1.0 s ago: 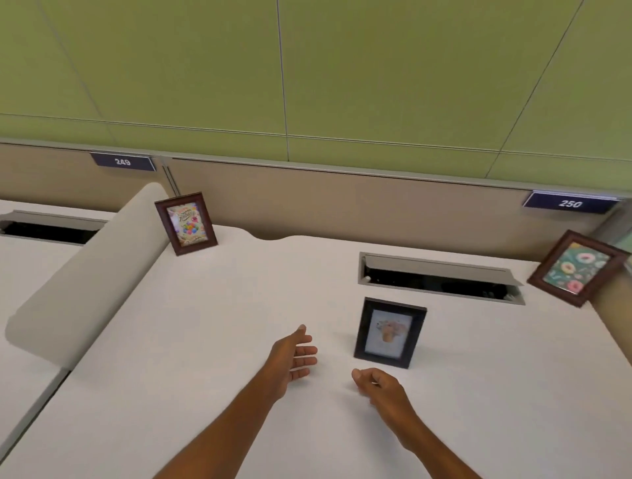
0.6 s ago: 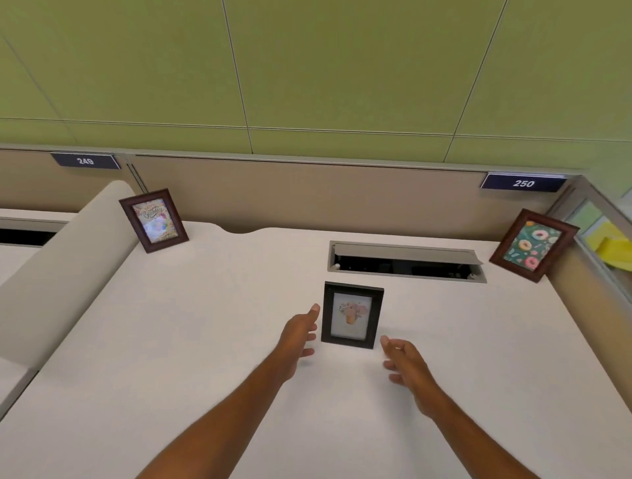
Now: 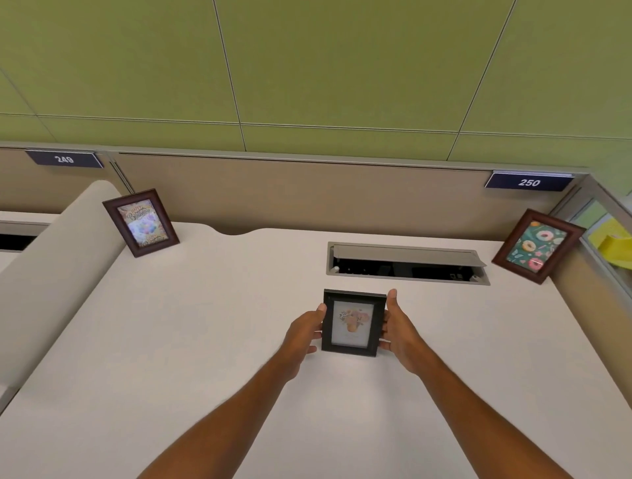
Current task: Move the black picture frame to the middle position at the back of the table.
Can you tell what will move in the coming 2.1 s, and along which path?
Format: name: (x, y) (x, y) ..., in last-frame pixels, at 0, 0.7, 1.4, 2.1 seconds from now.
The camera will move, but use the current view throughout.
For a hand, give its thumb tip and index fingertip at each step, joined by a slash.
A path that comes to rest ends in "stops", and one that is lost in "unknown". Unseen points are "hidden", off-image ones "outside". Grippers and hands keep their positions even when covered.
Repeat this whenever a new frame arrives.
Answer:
black picture frame: (353, 323) (333, 298) (306, 235) (304, 234)
left hand: (322, 306)/(327, 314) (303, 282)/(310, 288) (279, 220)/(288, 228) (279, 220)/(286, 226)
right hand: (390, 295)/(368, 307) (365, 264)/(343, 282) (332, 204)/(315, 222) (329, 206)/(312, 222)

